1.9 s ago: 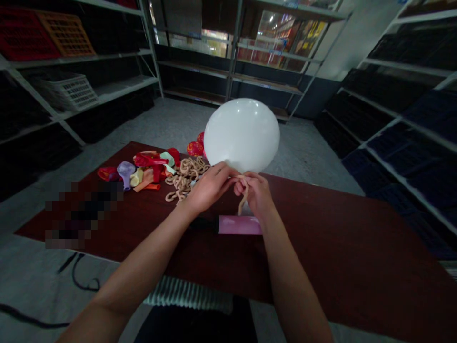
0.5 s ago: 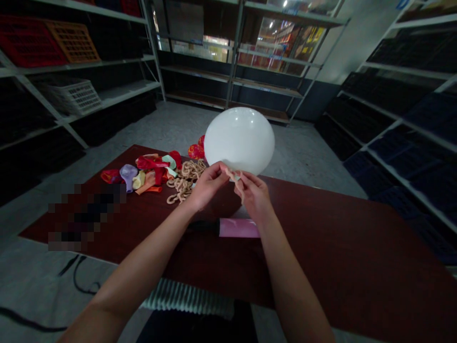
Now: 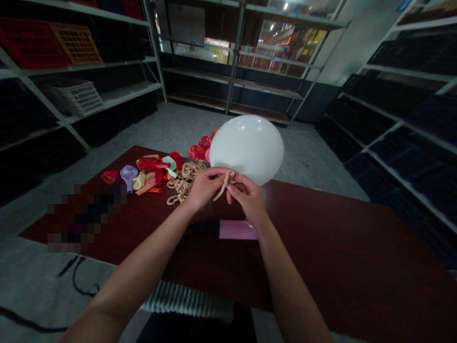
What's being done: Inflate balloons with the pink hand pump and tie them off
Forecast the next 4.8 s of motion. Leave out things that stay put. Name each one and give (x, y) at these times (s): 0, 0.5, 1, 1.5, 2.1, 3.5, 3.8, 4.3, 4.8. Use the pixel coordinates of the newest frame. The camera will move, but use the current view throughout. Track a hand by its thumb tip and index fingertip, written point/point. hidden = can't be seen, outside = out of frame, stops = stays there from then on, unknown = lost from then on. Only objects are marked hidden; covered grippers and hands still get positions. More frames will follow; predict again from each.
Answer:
white balloon: (247, 149) (244, 143) (238, 139) (247, 146) (245, 147) (245, 150) (241, 149) (244, 149) (251, 152)
short beige rope piece: (226, 182) (223, 175) (234, 177) (235, 183) (234, 181) (236, 182) (235, 184) (239, 181) (226, 179)
left hand: (236, 174)/(235, 179) (219, 160)/(221, 183) (237, 181)/(243, 174) (236, 177)/(235, 181) (235, 177)/(233, 174) (235, 177)/(232, 179) (235, 177)/(231, 178) (238, 180)/(236, 177) (222, 161)/(218, 171)
right hand: (226, 185)/(225, 182) (228, 183)/(227, 185) (241, 178)/(238, 179) (241, 181)/(235, 179) (236, 179)/(232, 181) (238, 180)/(234, 177) (235, 179)/(231, 178) (235, 179)/(233, 176) (229, 183)/(227, 188)

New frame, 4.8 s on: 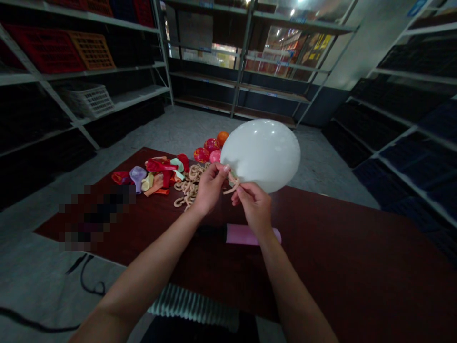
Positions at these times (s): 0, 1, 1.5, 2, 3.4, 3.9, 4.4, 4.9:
white balloon: (261, 156) (266, 151) (258, 149) (240, 101) (240, 179) stops
short beige rope piece: (233, 183) (227, 183) (223, 181) hidden hidden hidden hidden hidden
pink hand pump: (245, 234) (245, 234) (245, 234) (245, 234) (233, 233) (231, 247) (234, 260) (222, 279)
orange balloon with dark print: (163, 191) (163, 191) (163, 191) (163, 191) (164, 193) (158, 198) (190, 206) (180, 211)
left hand: (230, 164)/(225, 175) (219, 158)/(222, 172) (212, 156)/(216, 171) (243, 133)/(245, 139) (166, 196)/(168, 192) (157, 191)/(158, 193) (181, 199)/(177, 186) (171, 196)/(167, 184)
right hand: (237, 187)/(235, 191) (235, 189)/(230, 195) (231, 191)/(227, 195) (236, 193)/(227, 188) (220, 230)/(228, 227) (230, 207)/(216, 224) (230, 211)/(213, 232) (211, 229)/(195, 242)

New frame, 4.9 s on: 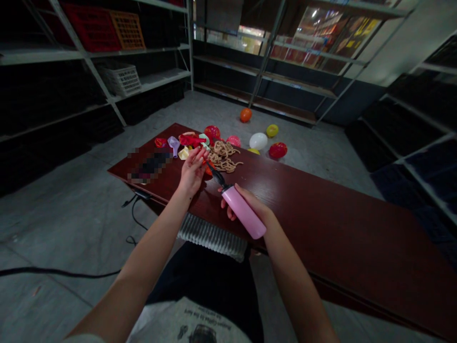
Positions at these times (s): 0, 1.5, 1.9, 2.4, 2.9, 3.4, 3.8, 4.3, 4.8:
orange balloon with dark print: (208, 171) (210, 161) (211, 162) (210, 161) (211, 163) (212, 160) (212, 158) (212, 161) (208, 161)
left hand: (202, 158)/(199, 149) (213, 164)/(208, 150) (215, 166)/(210, 151) (215, 167)/(208, 149) (216, 167)/(213, 151) (214, 162)/(206, 166) (210, 156)/(221, 162) (218, 163)/(223, 167) (215, 158)/(223, 161)

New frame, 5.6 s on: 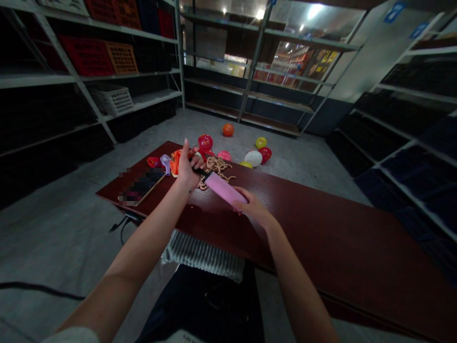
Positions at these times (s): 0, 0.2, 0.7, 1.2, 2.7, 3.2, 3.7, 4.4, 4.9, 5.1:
pink hand pump: (225, 190) (234, 186) (240, 186) (261, 188) (241, 188) (240, 193) (239, 192) (250, 191) (253, 192) (248, 191)
orange balloon with dark print: (176, 163) (187, 163) (192, 162) (174, 156) (190, 156) (197, 153) (195, 155) (180, 152) (177, 154) (184, 156)
left hand: (185, 137)/(195, 151) (198, 141)/(203, 157) (198, 145)/(201, 162) (185, 142)/(189, 161) (206, 153)/(207, 167) (213, 154)/(212, 169) (212, 156)/(213, 169) (198, 150)/(198, 163) (193, 147)/(196, 164) (203, 154)/(204, 166)
right hand: (231, 202)/(229, 188) (237, 199)/(239, 185) (247, 194)/(250, 187) (283, 189)/(278, 190) (252, 191)/(250, 189) (242, 202)/(243, 193) (241, 204)/(243, 189) (253, 199)/(254, 186) (256, 198)/(257, 188) (251, 199)/(253, 188)

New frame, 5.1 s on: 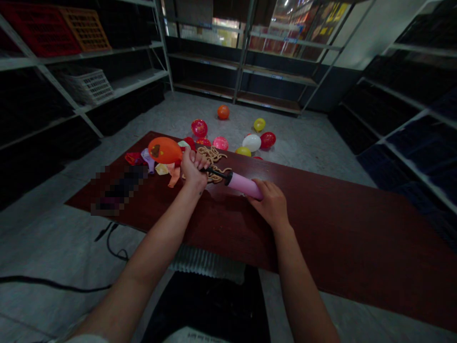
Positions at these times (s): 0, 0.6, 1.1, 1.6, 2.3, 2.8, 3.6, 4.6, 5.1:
pink hand pump: (246, 186) (241, 189) (243, 188) (249, 187) (243, 189) (240, 188) (258, 186) (241, 187) (250, 185)
orange balloon with dark print: (165, 151) (181, 151) (172, 151) (156, 158) (183, 156) (176, 154) (151, 154) (177, 152) (158, 153)
left hand: (189, 145)/(191, 161) (204, 151)/(208, 167) (198, 148)/(200, 163) (167, 144)/(182, 161) (205, 151)/(209, 168) (199, 149)/(203, 165) (174, 144)/(178, 161) (201, 147)/(205, 166) (183, 145)/(188, 162)
right hand: (250, 193)/(252, 181) (242, 195)/(244, 182) (246, 193)/(247, 182) (252, 192)/(254, 181) (245, 195)/(248, 185) (241, 192)/(245, 182) (259, 190)/(262, 181) (243, 192)/(247, 184) (253, 190)/(256, 179)

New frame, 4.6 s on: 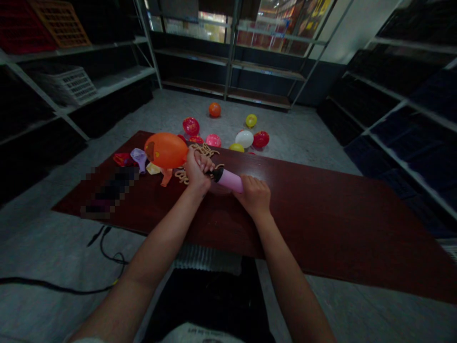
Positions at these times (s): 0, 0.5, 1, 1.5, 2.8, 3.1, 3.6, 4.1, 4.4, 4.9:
pink hand pump: (233, 182) (242, 180) (249, 182) (240, 183) (252, 174) (248, 136) (232, 140) (251, 151) (263, 154) (264, 149)
orange balloon with dark print: (166, 151) (147, 152) (143, 150) (165, 149) (129, 124) (116, 70) (143, 91) (147, 93) (123, 89) (141, 107)
left hand: (192, 144)/(197, 163) (173, 143)/(179, 159) (166, 140)/(171, 158) (190, 142)/(197, 163) (161, 116)/(171, 138) (155, 54)/(175, 98) (174, 84)/(187, 115) (176, 84)/(180, 113) (161, 85)/(164, 107) (173, 89)/(179, 116)
right hand: (236, 187)/(240, 179) (245, 184)/(248, 174) (251, 184)/(254, 177) (241, 187)/(246, 182) (253, 177)/(257, 168) (247, 144)/(255, 138) (233, 150)/(238, 140) unknown

